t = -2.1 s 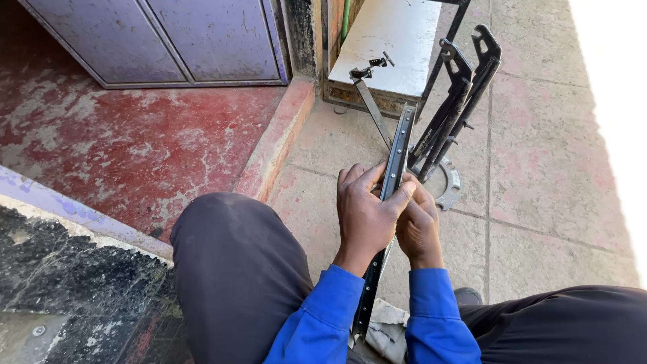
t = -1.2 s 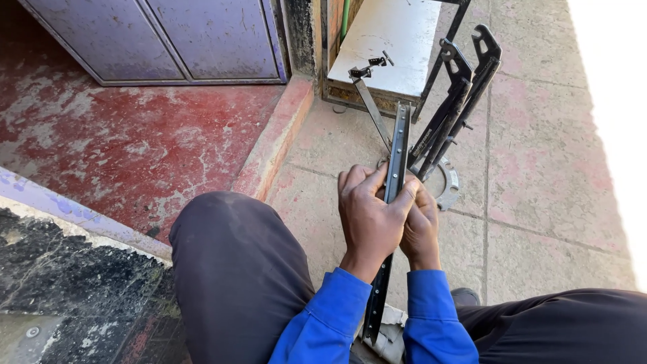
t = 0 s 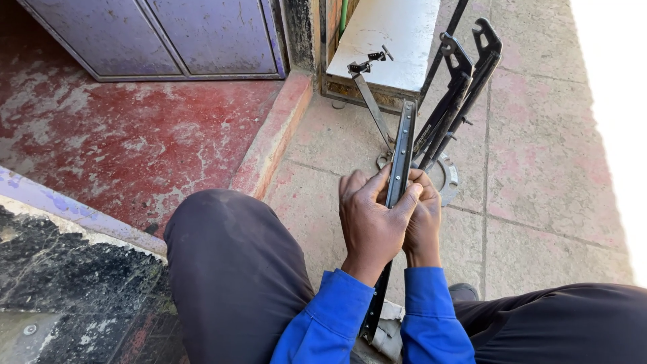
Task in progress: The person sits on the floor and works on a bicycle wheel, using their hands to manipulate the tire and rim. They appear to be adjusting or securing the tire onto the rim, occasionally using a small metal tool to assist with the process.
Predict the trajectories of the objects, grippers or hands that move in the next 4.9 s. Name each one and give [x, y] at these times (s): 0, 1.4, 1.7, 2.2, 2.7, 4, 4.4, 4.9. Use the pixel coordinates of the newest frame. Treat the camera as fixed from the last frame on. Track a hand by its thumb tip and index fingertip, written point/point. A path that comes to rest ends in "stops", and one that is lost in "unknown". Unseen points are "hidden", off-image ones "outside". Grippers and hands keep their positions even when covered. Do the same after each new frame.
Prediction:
black-rimmed spoked bicycle wheel: [394, 194] [391, 196] [389, 194] [392, 196] [397, 209] [372, 196] [376, 198] [380, 201]
left hand: [420, 189]/[394, 162] [422, 188]/[393, 164] [416, 189]/[390, 166] [419, 193]/[393, 169] [425, 222]/[391, 182] [387, 201]/[376, 152] [396, 202]/[384, 152] [401, 203]/[385, 165]
right hand: [408, 181]/[401, 179] [415, 185]/[399, 192] [405, 189]/[391, 186] [405, 196]/[395, 181] [412, 175]/[412, 175] [386, 184]/[385, 169] [401, 182]/[388, 171] [407, 181]/[391, 170]

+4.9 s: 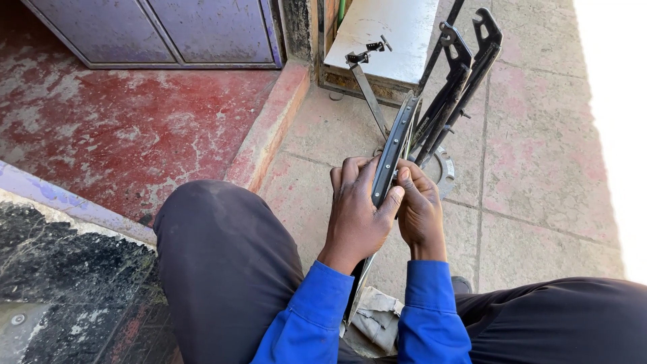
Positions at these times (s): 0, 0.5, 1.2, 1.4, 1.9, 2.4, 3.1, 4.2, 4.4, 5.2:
black-rimmed spoked bicycle wheel: [380, 193] [382, 195] [393, 199] [393, 199] [388, 199] [388, 200] [390, 200] [392, 201] [390, 202] [397, 204]
left hand: [401, 195]/[387, 157] [406, 197]/[389, 161] [418, 203]/[396, 158] [418, 202]/[395, 156] [413, 198]/[389, 157] [414, 198]/[388, 158] [414, 199]/[389, 161] [417, 198]/[390, 161] [417, 199]/[389, 160] [415, 227]/[397, 219]
right hand: [408, 173]/[391, 162] [411, 163]/[404, 164] [417, 167]/[415, 171] [425, 172]/[406, 176] [406, 185]/[399, 170] [418, 174]/[403, 168] [412, 189]/[409, 167] [425, 176]/[412, 166] [411, 178]/[399, 176] [422, 167]/[401, 165]

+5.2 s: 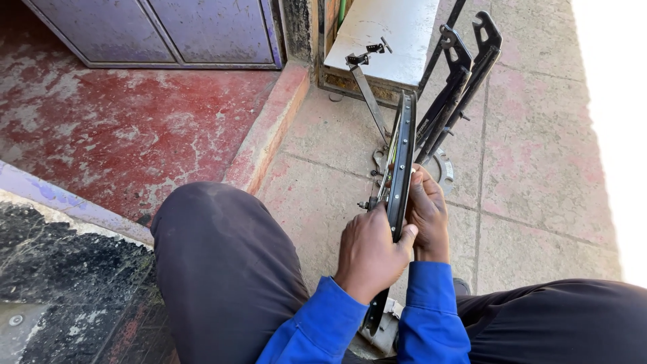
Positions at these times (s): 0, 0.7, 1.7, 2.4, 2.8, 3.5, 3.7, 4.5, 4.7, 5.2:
black-rimmed spoked bicycle wheel: [393, 207] [379, 201] [369, 198] [374, 200] [380, 202] [380, 204] stops
left hand: [411, 230]/[394, 222] [408, 197]/[386, 175] [395, 193]/[368, 159] [396, 195]/[368, 160] [405, 202]/[382, 186] [400, 201]/[379, 187] [406, 203]/[383, 193] [401, 202]/[381, 196] [406, 203]/[378, 184] [406, 203]/[376, 189]
right hand: [419, 171]/[397, 169] [389, 173]/[377, 186] [390, 176]/[378, 172] [395, 176]/[380, 170] [394, 178]/[387, 168] [390, 170]/[370, 168] [391, 170]/[379, 168] [396, 180]/[381, 169] [398, 176]/[381, 161] [403, 176]/[383, 174]

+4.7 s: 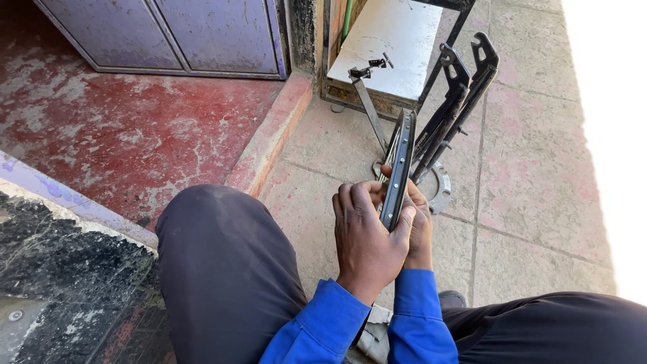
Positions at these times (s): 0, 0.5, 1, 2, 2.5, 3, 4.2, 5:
black-rimmed spoked bicycle wheel: [389, 214] [386, 213] [390, 215] [388, 215] [390, 218] [391, 218] [371, 218] [379, 234]
left hand: [409, 210]/[381, 191] [408, 211]/[379, 196] [411, 214]/[385, 175] [410, 213]/[385, 176] [411, 216]/[383, 175] [410, 215]/[385, 180] [397, 216]/[379, 197] [396, 239]/[378, 189]
right hand: [401, 184]/[385, 169] [406, 184]/[386, 182] [411, 200]/[394, 184] [412, 190]/[394, 193] [401, 185]/[394, 188] [404, 186]/[386, 174] [386, 184]/[375, 194] [395, 209]/[383, 193]

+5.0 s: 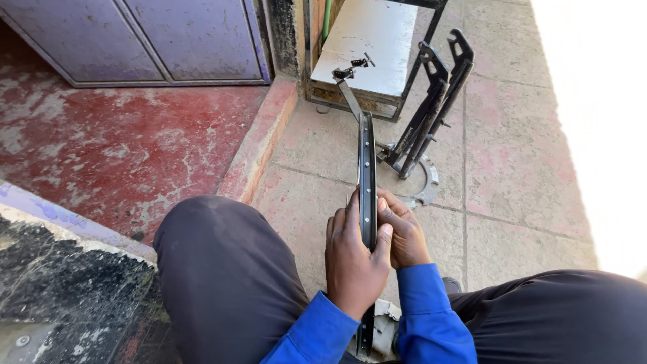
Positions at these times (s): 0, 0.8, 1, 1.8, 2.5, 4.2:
black-rimmed spoked bicycle wheel: [368, 229] [373, 227] [372, 229] [383, 227] [384, 225] [373, 227]
left hand: [385, 231]/[361, 187] [396, 235]/[366, 190] [395, 233]/[365, 189] [407, 236]/[378, 192] [404, 235]/[376, 190] unknown
right hand: [380, 203]/[367, 189] [383, 213]/[374, 199] [379, 216]/[371, 196] [391, 201]/[384, 193] [406, 196]/[385, 203] [385, 221]/[372, 193]

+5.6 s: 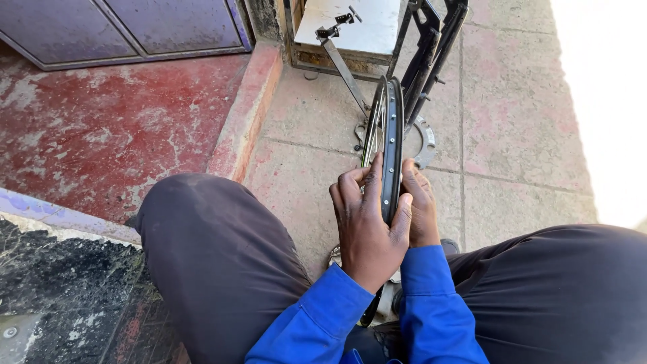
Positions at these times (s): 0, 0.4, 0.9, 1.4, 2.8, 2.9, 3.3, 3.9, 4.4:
black-rimmed spoked bicycle wheel: [388, 200] [390, 201] [387, 199] [384, 199] [382, 199] [382, 200] [374, 198] stops
left hand: [410, 198]/[382, 152] [411, 200]/[382, 153] [408, 199]/[380, 152] [404, 196]/[375, 151] [402, 198]/[379, 167] [402, 195]/[377, 165] [395, 187]/[366, 154] [402, 190]/[374, 153] [402, 187]/[377, 177]
right hand: [409, 166]/[391, 172] [398, 165]/[386, 174] [404, 162]/[389, 179] [411, 165]/[384, 180] [391, 164]/[381, 175] [395, 164]/[383, 178] [381, 176]/[363, 161] [392, 171]/[378, 172] [393, 171]/[386, 168]

